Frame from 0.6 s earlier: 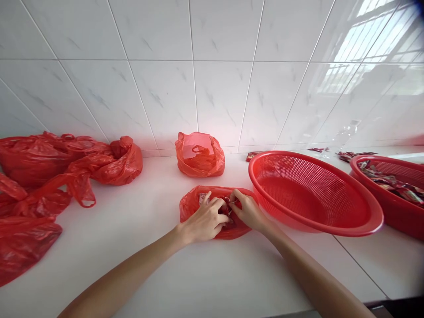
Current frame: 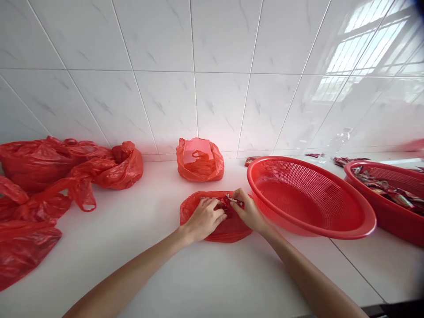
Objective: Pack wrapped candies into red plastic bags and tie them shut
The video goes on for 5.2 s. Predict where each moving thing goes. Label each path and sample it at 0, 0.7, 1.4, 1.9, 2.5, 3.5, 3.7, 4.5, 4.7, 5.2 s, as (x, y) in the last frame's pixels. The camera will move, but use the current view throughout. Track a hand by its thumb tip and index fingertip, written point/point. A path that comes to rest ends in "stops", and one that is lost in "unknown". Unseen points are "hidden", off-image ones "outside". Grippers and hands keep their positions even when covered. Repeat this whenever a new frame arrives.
dark red candy packet with white emblem: hidden (221, 209) (215, 200) (220, 209) (220, 209) (219, 215) (220, 215) (217, 219) stops
left hand: (226, 215)/(226, 220) (226, 205)/(227, 214) (225, 205)/(221, 201) (221, 198)/(221, 207) (220, 198)/(221, 206) (223, 203)/(224, 211) (224, 203)/(225, 211) (226, 203)/(228, 211) (222, 198)/(224, 205) (222, 198)/(225, 201)
right hand: (231, 201)/(234, 201) (231, 203)/(232, 194) (228, 208)/(230, 195) (230, 206)/(233, 195) (230, 204)/(233, 195) (232, 201)/(232, 196) (232, 203)/(233, 198) (231, 210)/(231, 197) (230, 205)/(228, 198) (226, 208)/(227, 213)

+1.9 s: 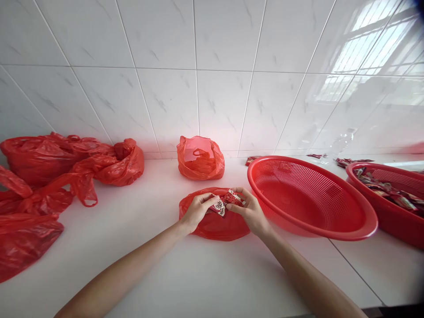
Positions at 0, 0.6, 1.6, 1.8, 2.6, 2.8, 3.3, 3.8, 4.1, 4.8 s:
small red and white patterned candy: (233, 197) (232, 196) (228, 196) (228, 197) (228, 202) (225, 195) (224, 199) (222, 205) (223, 201) (226, 203)
dark red candy packet with white emblem: (219, 207) (219, 206) (218, 211) (218, 212) (214, 215) stops
left hand: (220, 196)/(220, 205) (219, 196)/(220, 204) (222, 201)/(223, 208) (223, 201)/(223, 209) (225, 201)/(226, 209) (221, 196)/(223, 203) (221, 195)/(224, 199) (224, 212)/(224, 219) (223, 202)/(225, 202) (224, 199)/(226, 207)
right hand: (228, 204)/(232, 193) (229, 202)/(232, 193) (231, 199)/(231, 194) (230, 201)/(232, 197) (229, 208)/(229, 195) (229, 203)/(227, 196) (225, 206)/(225, 211) (226, 206)/(224, 206) (229, 202)/(229, 205) (232, 199)/(232, 203)

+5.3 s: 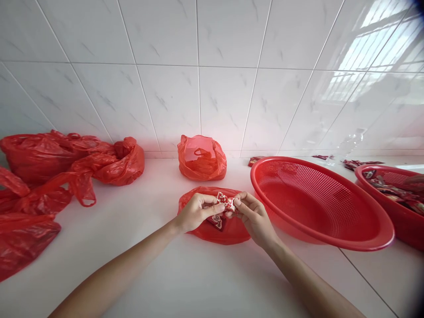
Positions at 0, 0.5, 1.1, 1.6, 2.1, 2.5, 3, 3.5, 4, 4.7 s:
small red and white patterned candy: (227, 202) (226, 202) (231, 198) (230, 198) (226, 207) (226, 211) (229, 208) hidden hidden hidden
red candy packet with white edges: hidden hidden hidden (220, 207) (216, 193) (215, 195) (217, 215) (225, 208) (222, 216) (223, 220)
gold and silver wrapped candy: hidden hidden hidden hidden (205, 206) (205, 206) (204, 205) (203, 205) (207, 200) (212, 194)
left hand: (226, 207)/(228, 214) (225, 205)/(224, 216) (216, 225)/(225, 215) (223, 221)/(231, 216) (212, 190)/(210, 189) (213, 190)/(208, 184) (221, 203)/(221, 199) (197, 211)/(204, 204) (203, 190)/(207, 194) (209, 191)/(208, 201)
right hand: (236, 200)/(237, 204) (237, 201)/(237, 203) (240, 195)/(242, 198) (239, 196)/(243, 199) (233, 201)/(235, 203) (231, 202)/(233, 205) (232, 203)/(225, 200) (229, 204)/(237, 206) (228, 212)/(224, 200) (226, 213)/(224, 198)

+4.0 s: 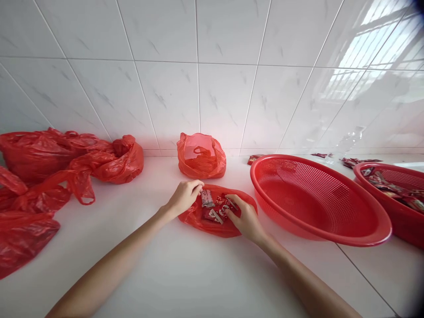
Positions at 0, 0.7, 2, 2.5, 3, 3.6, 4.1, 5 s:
gold and silver wrapped candy: (207, 198) (212, 191) (226, 200) (226, 205) (225, 206) (224, 205) (224, 204) (220, 196)
left hand: (202, 187)/(206, 191) (209, 188)/(208, 198) (224, 211)/(225, 191) (224, 216)/(226, 201) (223, 217)/(226, 202) (221, 218)/(224, 198) (220, 216)/(223, 197) (218, 208)/(218, 188)
right hand: (228, 209)/(224, 197) (225, 210)/(224, 196) (232, 209)/(231, 197) (229, 217)/(229, 199) (228, 219)/(227, 201) (228, 218)/(227, 201) (228, 222)/(227, 196) (233, 202)/(236, 203)

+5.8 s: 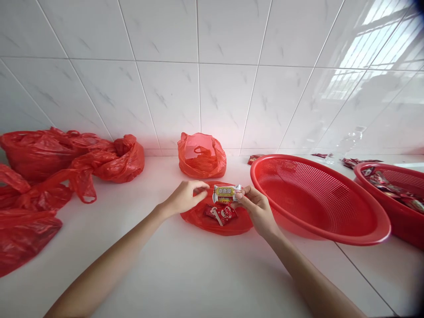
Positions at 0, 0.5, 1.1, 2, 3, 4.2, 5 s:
red plastic bag: (218, 211) (217, 211) (214, 206) (191, 220) (204, 173) (213, 206) (218, 199)
gold and silver wrapped candy: (227, 193) (211, 198) hidden hidden hidden hidden hidden
left hand: (209, 194)/(212, 192) (196, 211)/(194, 209) (180, 168)/(186, 161) (205, 184)/(208, 157) (157, 120)/(151, 106) (225, 146)/(233, 140) (219, 179)/(229, 180)
right hand: (237, 195)/(240, 199) (229, 206)/(224, 201) (256, 220)/(252, 219) (217, 177)/(213, 166) (252, 135)/(241, 144) (215, 157)/(222, 171) (224, 151)/(216, 155)

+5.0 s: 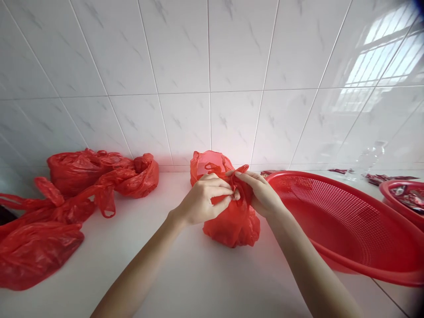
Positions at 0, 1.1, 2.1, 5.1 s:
red plastic bag: (232, 219) (225, 224) (224, 218) (32, 245)
left hand: (231, 199)/(242, 200) (224, 177)/(231, 184) (205, 172)/(203, 174) (197, 170)/(200, 169)
right hand: (235, 171)/(227, 174) (230, 188)/(228, 186) (243, 208)/(236, 211) (251, 242)/(237, 217)

